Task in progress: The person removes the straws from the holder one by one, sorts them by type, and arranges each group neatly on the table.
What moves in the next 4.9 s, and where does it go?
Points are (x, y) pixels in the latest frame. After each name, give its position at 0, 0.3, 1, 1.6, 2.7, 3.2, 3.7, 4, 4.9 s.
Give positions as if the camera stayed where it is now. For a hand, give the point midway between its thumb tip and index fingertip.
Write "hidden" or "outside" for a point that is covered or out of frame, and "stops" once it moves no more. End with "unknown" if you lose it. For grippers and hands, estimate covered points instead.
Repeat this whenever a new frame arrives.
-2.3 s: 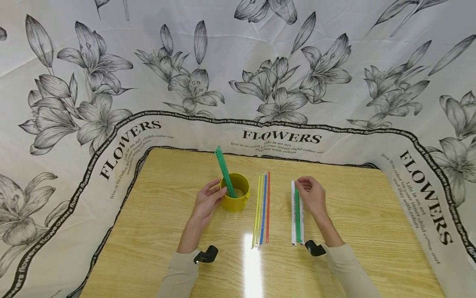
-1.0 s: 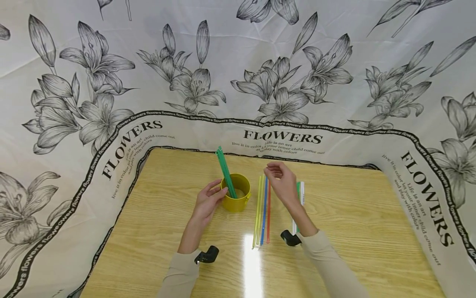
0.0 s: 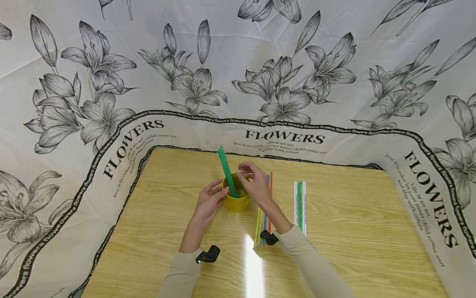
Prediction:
green wrapped straw: (229, 171) (229, 171) (229, 172) (245, 168) (271, 163) (279, 171) (289, 181) (294, 187) (308, 203)
right hand: (245, 169) (238, 171) (237, 174) (251, 168) (282, 155) (290, 164) (299, 173) (304, 178) (317, 192)

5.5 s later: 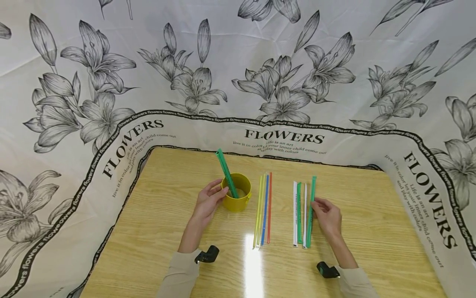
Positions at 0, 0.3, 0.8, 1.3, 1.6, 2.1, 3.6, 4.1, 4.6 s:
right hand: (320, 199) (318, 202) (314, 203) (313, 194) (309, 187) (296, 177) (257, 166) (242, 169) (237, 171)

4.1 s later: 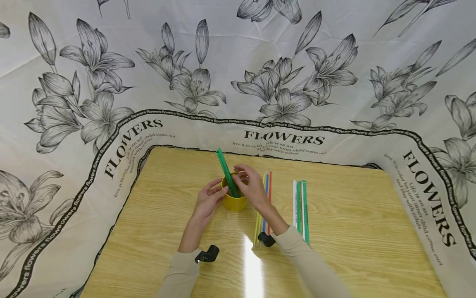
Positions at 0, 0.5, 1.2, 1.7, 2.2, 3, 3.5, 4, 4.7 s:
green wrapped straw: (228, 173) (227, 173) (231, 174) (248, 167) (262, 163) (283, 167) (293, 178) (301, 190) (313, 203)
right hand: (241, 171) (236, 173) (239, 172) (256, 164) (274, 156) (294, 158) (303, 169) (309, 180) (320, 191)

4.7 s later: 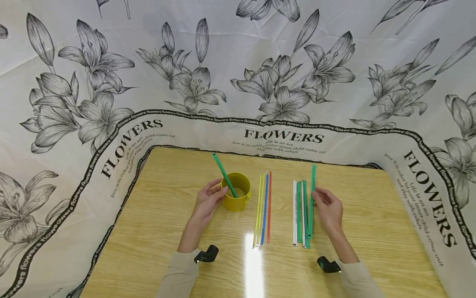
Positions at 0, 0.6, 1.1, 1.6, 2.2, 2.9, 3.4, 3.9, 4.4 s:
green wrapped straw: (312, 201) (314, 209) (312, 211) stops
right hand: (320, 190) (322, 198) (319, 199) (318, 198) (314, 188) (299, 175) (283, 169) (266, 167) (249, 171)

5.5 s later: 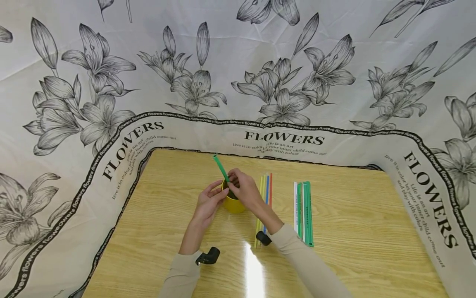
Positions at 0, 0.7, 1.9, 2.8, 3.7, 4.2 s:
green wrapped straw: (226, 176) (244, 168) (273, 167) (296, 185) (316, 207) (317, 214)
right hand: (235, 180) (250, 168) (283, 160) (305, 178) (323, 198) (323, 205)

